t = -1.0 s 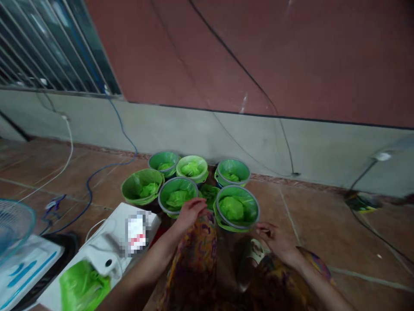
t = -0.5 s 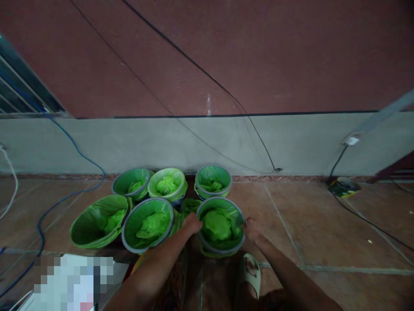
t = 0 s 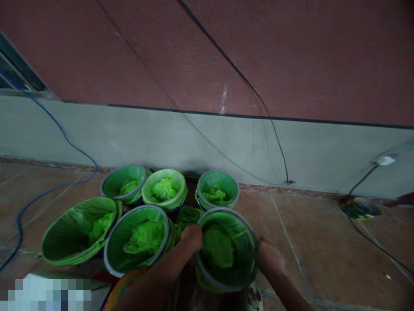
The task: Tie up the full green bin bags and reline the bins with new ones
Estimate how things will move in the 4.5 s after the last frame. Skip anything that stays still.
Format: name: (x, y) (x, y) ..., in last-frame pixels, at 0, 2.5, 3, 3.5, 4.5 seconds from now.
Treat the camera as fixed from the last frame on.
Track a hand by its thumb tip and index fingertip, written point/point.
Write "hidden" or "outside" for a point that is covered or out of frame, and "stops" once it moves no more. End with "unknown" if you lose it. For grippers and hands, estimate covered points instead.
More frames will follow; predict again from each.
left hand: (199, 242)/(200, 237) (195, 246)/(201, 249) unknown

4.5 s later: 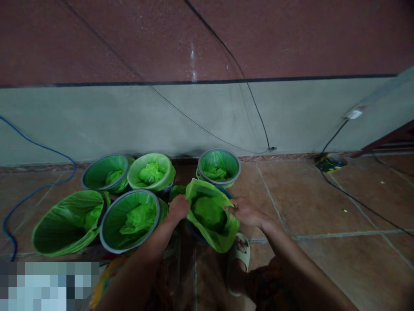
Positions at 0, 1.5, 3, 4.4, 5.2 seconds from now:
filled green drawstring bin bag: (211, 215) (212, 217) (214, 208) (224, 211) (223, 209)
left hand: (188, 200)/(189, 204) (185, 198)/(189, 200) (182, 183)/(184, 186) (214, 207)/(214, 208) (212, 199)/(214, 201)

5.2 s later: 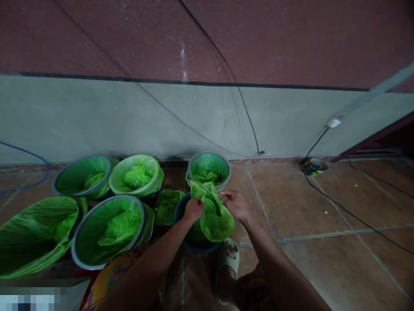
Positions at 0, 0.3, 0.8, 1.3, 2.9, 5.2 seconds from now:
filled green drawstring bin bag: (212, 216) (202, 223) (189, 230) (194, 226) (199, 229) (196, 225)
left hand: (201, 205)/(203, 207) (194, 185)/(193, 184) (198, 181)/(197, 181) (205, 195)/(207, 203) (206, 203)/(208, 204) (205, 197)/(204, 197)
right hand: (220, 195)/(218, 201) (223, 186)/(219, 186) (190, 202)/(190, 209) (219, 177)/(217, 181) (206, 205)/(205, 205) (204, 198)/(207, 203)

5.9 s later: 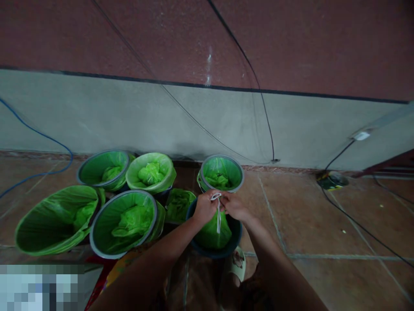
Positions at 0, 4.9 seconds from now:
filled green drawstring bin bag: (213, 231) (174, 170)
left hand: (216, 199)/(223, 195) (130, 163)/(135, 164)
right hand: (218, 202)/(214, 200) (175, 195)/(179, 197)

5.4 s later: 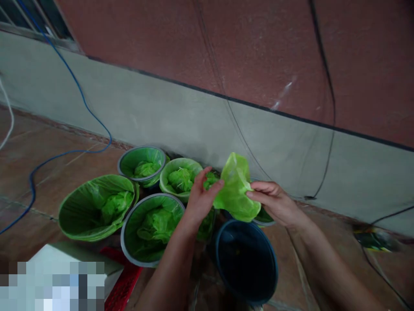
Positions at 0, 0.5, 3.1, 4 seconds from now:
empty green bin bag: (237, 187) (272, 218) (264, 206) (321, 238)
left hand: (222, 181)/(213, 169) (260, 219)/(259, 227) (224, 200)/(225, 201) (271, 235)/(272, 220)
right hand: (247, 195)/(245, 195) (259, 251)/(243, 242) (320, 276)/(315, 261) (307, 247)/(292, 243)

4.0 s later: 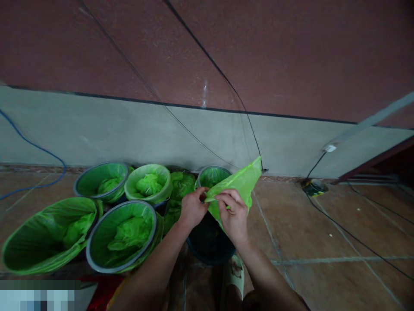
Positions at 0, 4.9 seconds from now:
empty green bin bag: (234, 190) outside
right hand: (222, 198)/(213, 199) (181, 292)/(183, 287)

